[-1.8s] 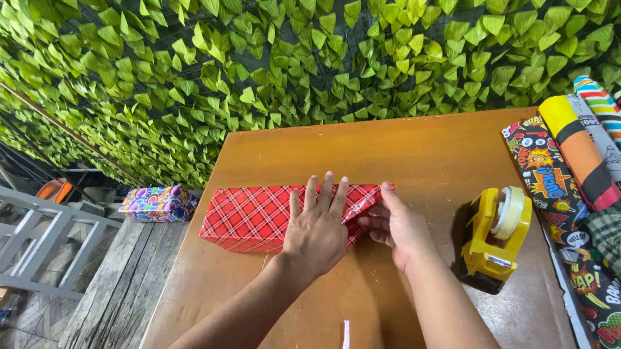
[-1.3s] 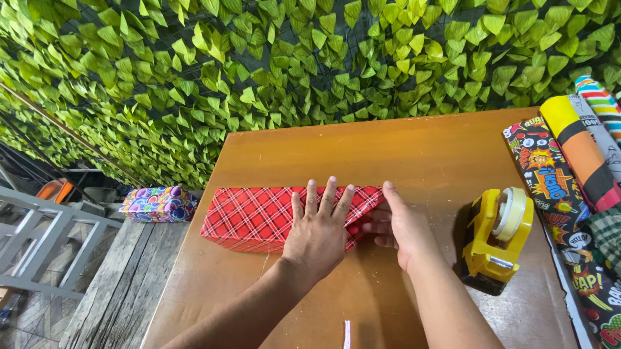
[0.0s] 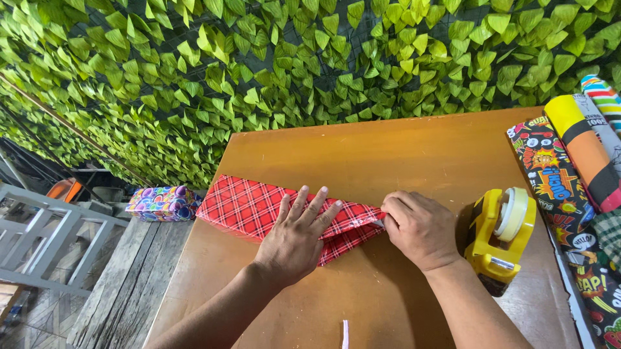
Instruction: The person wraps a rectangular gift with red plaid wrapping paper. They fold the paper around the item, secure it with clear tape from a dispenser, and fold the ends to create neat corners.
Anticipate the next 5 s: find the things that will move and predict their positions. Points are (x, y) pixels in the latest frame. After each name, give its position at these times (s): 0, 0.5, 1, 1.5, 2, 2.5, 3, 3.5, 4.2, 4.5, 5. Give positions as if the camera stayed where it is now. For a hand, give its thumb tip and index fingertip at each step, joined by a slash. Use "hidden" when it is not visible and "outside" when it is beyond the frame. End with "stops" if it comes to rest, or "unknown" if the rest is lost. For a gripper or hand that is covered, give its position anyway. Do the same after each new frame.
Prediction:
gift box wrapped in red plaid paper: (283, 217) (280, 213) (283, 213) (281, 213) (283, 215) (284, 215) (278, 218) (283, 224) (281, 208) stops
left hand: (319, 241)/(335, 202) (317, 238)/(332, 196) (323, 236)/(325, 190) (315, 235)/(322, 185) (308, 236)/(330, 191) (309, 233)/(331, 192) (302, 240)/(316, 195) (300, 265)/(287, 217) (304, 252)/(302, 209) (301, 255)/(302, 204) (297, 249)/(302, 207)
right hand: (390, 210)/(389, 208) (342, 219)/(336, 228) (345, 224)/(339, 235) (323, 223)/(320, 250) (358, 226)/(379, 195) (354, 223)/(365, 209) (340, 249)/(363, 238) (334, 251)/(338, 232) (318, 232)/(310, 234) (327, 225)/(313, 230) (321, 225)/(315, 231)

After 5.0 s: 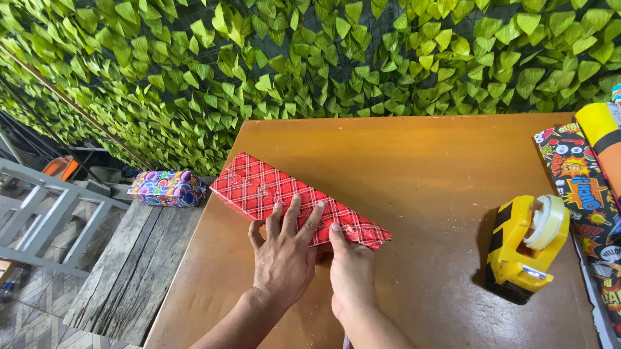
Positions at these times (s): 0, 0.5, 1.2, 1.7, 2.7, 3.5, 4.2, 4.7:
gift box wrapped in red plaid paper: (291, 204) (291, 205) (290, 205) (286, 206) (351, 218) (345, 217) (351, 224) (349, 224)
left hand: (311, 249)/(318, 206) (311, 248)/(324, 209) (307, 249)/(316, 205) (311, 246)/(316, 208) (316, 185)/(333, 181) (316, 159)/(324, 156) (312, 185)/(331, 171) (307, 185)/(325, 176)
right hand: (337, 226)/(329, 231) (367, 232)/(355, 237) (353, 233)/(351, 219) (359, 233)/(361, 217) (345, 176)/(365, 166) (338, 182)/(357, 165) (355, 161)/(358, 139) (361, 166)/(350, 146)

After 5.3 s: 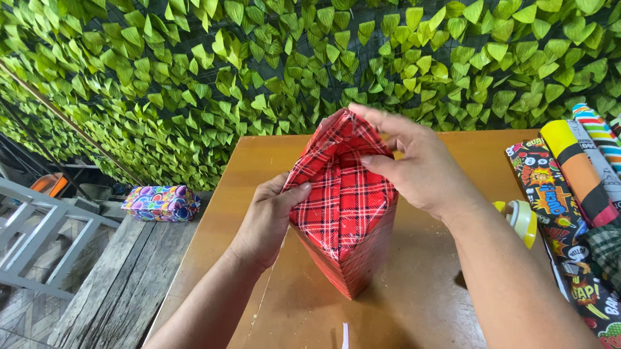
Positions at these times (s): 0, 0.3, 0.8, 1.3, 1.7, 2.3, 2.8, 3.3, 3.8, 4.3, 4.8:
gift box wrapped in red plaid paper: (343, 217) (345, 218) (346, 219) (345, 218) (352, 220) (354, 222) (349, 224) (352, 230) (350, 231) (343, 228) (337, 242)
left hand: (308, 185)/(323, 176) (308, 189)/(324, 162) (306, 194)/(327, 160) (306, 202)/(330, 164) (306, 207)/(333, 169) (328, 263)/(347, 177) (323, 266)/(347, 184) (329, 268)/(352, 191) (348, 172)/(350, 174) (383, 163)/(384, 173) (362, 157)/(366, 162)
right hand: (367, 162)/(354, 129) (371, 152)/(361, 136) (372, 152)/(360, 139) (390, 154)/(372, 152) (402, 161)/(388, 168) (405, 173)/(389, 166) (409, 189)/(373, 172) (365, 224)/(377, 214) (339, 259)/(353, 215) (327, 273)/(348, 226) (328, 302)/(340, 247)

